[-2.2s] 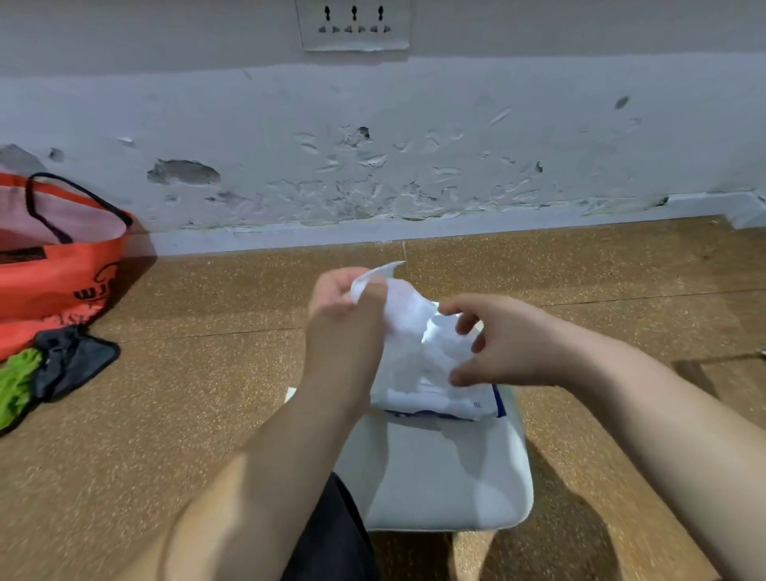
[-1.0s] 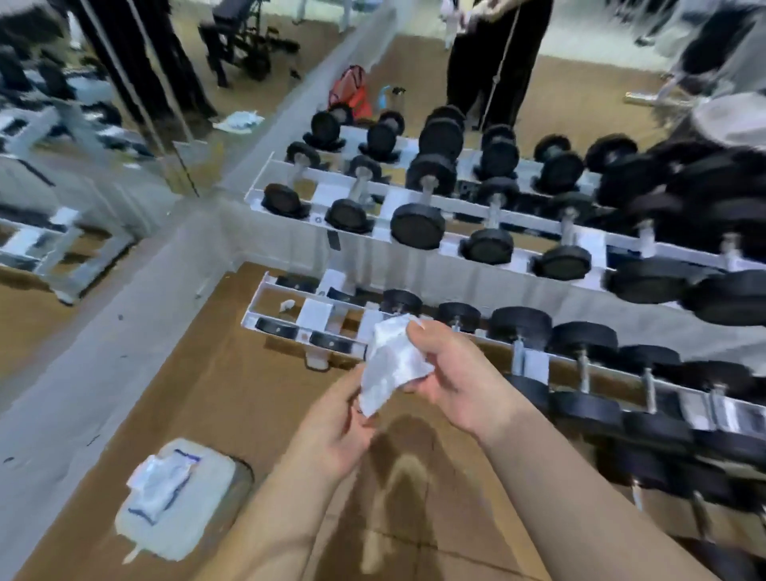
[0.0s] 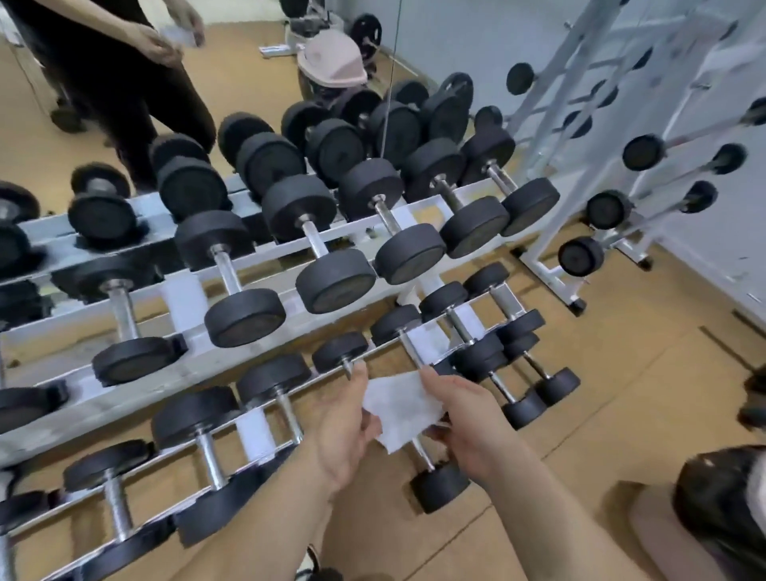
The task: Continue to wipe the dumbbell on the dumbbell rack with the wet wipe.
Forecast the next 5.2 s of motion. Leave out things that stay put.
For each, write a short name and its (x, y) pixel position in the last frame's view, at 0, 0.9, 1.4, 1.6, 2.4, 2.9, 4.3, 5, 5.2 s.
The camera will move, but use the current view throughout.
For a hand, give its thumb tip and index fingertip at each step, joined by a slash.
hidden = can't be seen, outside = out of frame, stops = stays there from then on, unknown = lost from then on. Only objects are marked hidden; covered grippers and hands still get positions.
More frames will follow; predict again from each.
white wet wipe: (402, 407) (464, 355) (410, 344) (422, 353) (409, 341) (407, 342) (414, 355) (458, 341) (471, 333)
left hand: (368, 364)/(392, 384) (453, 335)/(454, 338) (425, 341)/(427, 348) (412, 343)/(409, 345) (418, 338)/(411, 340) (414, 328)/(404, 332) (427, 349)/(421, 354) (460, 324)/(464, 327) (463, 330)/(460, 326)
right hand: (419, 370)/(415, 389) (456, 322)/(461, 343) (430, 347)/(430, 352) (436, 352)/(426, 349) (435, 350)/(431, 353) (435, 349)/(430, 354) (435, 350)/(429, 348) (466, 323)/(456, 330) (479, 315)/(474, 316)

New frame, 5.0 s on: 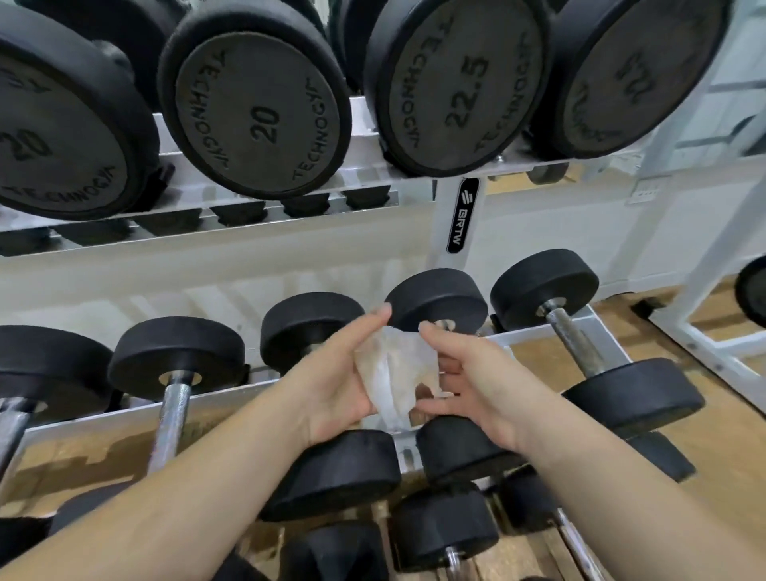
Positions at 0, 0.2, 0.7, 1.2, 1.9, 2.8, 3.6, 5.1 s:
white wet wipe: (396, 374) (455, 372) (522, 328) (443, 362) (451, 374) (444, 362) (448, 366) (563, 323)
left hand: (398, 322)/(426, 344) (432, 359)/(434, 352) (436, 336)/(437, 322) (415, 356)/(417, 343) (421, 375)/(421, 363) (480, 402)/(468, 418) (479, 397)/(455, 410) (570, 366)/(563, 376)
right hand: (419, 325)/(402, 348) (478, 326)/(471, 332) (525, 312)/(529, 308) (443, 346)/(462, 339) (444, 372)/(446, 382) (436, 342)/(437, 360) (433, 345)/(436, 366) (564, 323)/(567, 360)

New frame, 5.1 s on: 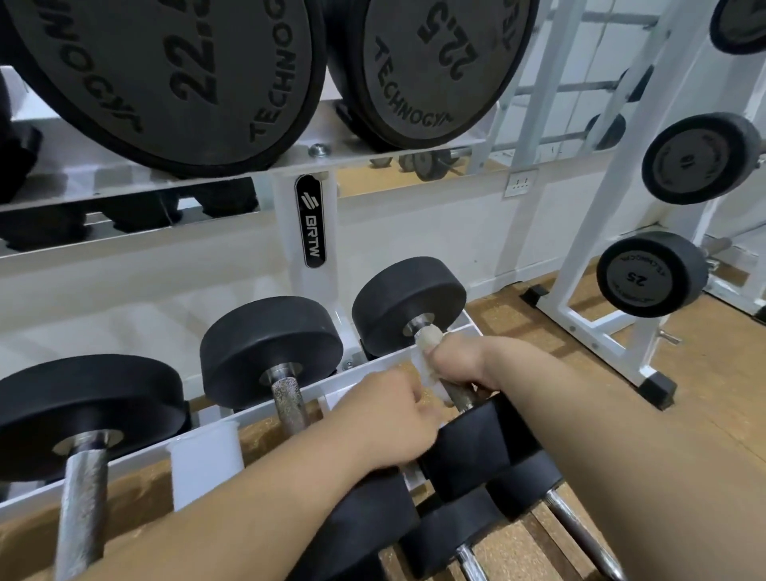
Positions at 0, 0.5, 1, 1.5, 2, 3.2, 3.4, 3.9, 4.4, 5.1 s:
white wet wipe: (429, 344) (424, 345) (427, 355) (444, 360) (432, 342) (449, 368) (450, 395) hidden hidden hidden
left hand: (424, 410)/(417, 423) (422, 399)/(424, 395) (417, 404)/(417, 390) (439, 378)/(443, 362) (416, 330)/(413, 341) (478, 377)/(489, 392) (475, 378)/(477, 396) (455, 388)/(487, 383) (426, 368)/(442, 381) (467, 369)/(474, 382)
right hand: (430, 343)/(436, 387) (412, 336)/(420, 357) (415, 338)/(418, 364) (450, 386)/(450, 389) (464, 347)/(473, 348) (485, 359)/(478, 371) (487, 359)/(478, 368) (490, 342)/(478, 314) (490, 345)/(474, 332) (496, 344)/(478, 323)

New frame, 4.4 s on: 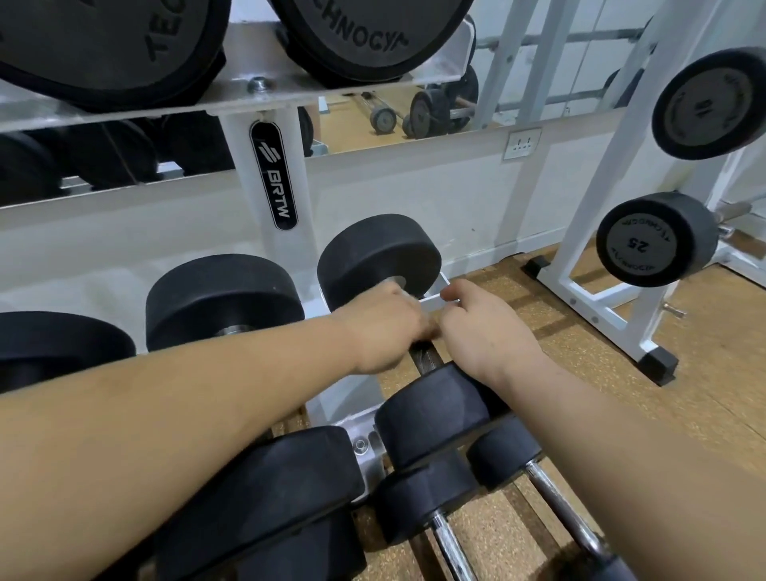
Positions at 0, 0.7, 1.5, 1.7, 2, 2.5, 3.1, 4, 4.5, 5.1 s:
white wet wipe: hidden hidden (410, 353) (342, 445) outside outside outside outside outside outside
left hand: (389, 336)/(405, 349) (429, 336)/(436, 349) (382, 357)/(398, 329) (337, 427)/(333, 387) outside outside outside outside outside outside
right hand: (454, 310)/(441, 297) (458, 308)/(445, 287) (455, 317)/(436, 311) (454, 302)/(454, 295) (399, 328)/(410, 295) outside outside outside outside outside

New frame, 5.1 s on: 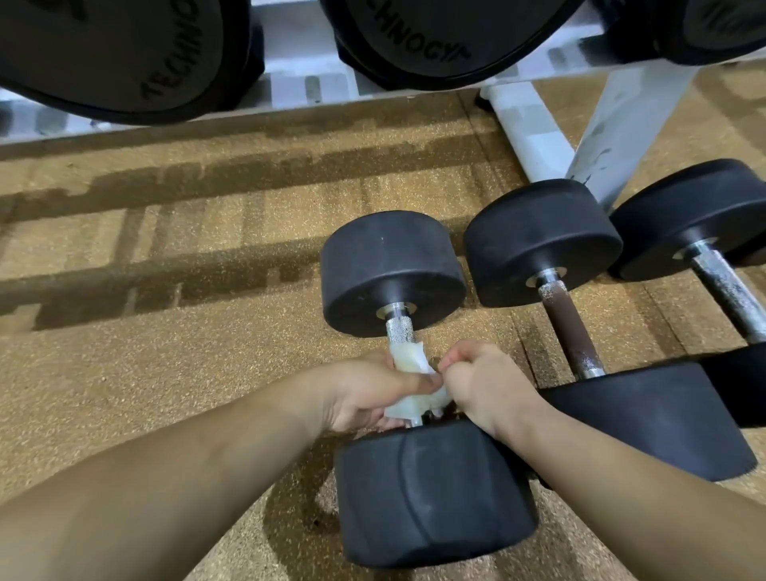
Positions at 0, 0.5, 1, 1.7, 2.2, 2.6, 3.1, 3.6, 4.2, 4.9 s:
white wet wipe: (414, 381) (409, 386) (415, 353) (412, 369) (417, 340) (405, 372) (419, 315) (430, 378) (480, 317) (562, 275)
left hand: (442, 388)/(438, 389) (436, 413)/(437, 399) (441, 364)/(438, 364) (435, 383)/(431, 384) (436, 333)/(428, 335) (401, 357)/(401, 389) (394, 338)/(416, 322) (420, 370)/(438, 373) (467, 303)/(474, 300) (575, 279)/(551, 282)
right hand: (445, 381)/(438, 377) (440, 376)/(430, 376) (443, 386)/(435, 382) (434, 387)/(426, 383) (432, 360)/(438, 374) (435, 374)/(431, 384) (448, 378)/(435, 376) (443, 376)/(436, 372) (568, 273)/(568, 290) (605, 329)/(607, 338)

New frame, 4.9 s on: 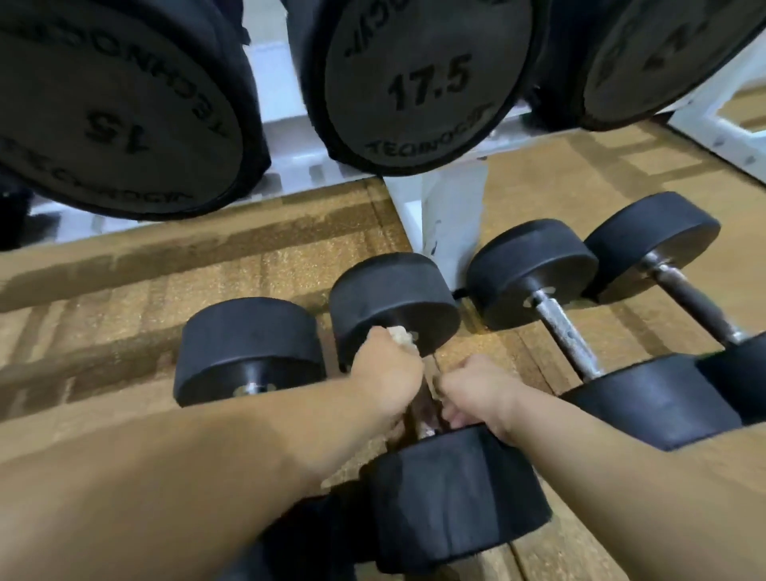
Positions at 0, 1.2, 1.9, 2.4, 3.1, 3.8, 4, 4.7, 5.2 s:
white wet wipe: (401, 339) (407, 365) (435, 408) (421, 397) (431, 363) (447, 414) (380, 367) (398, 371) (409, 430)
left hand: (408, 344)/(397, 345) (391, 346)/(402, 375) (435, 424)/(412, 419) (411, 393)/(406, 398) (405, 358)/(418, 352) (415, 403)/(423, 415) (364, 376)/(376, 373) (410, 382)/(429, 365) (399, 435)/(419, 427)
right hand: (444, 387)/(442, 398) (459, 392)/(444, 383) (450, 385)/(447, 394) (423, 367)/(437, 396) (461, 372)/(452, 374) (463, 383)/(452, 383) (457, 391)/(453, 389) (466, 387)/(451, 388) (465, 385)/(454, 388)

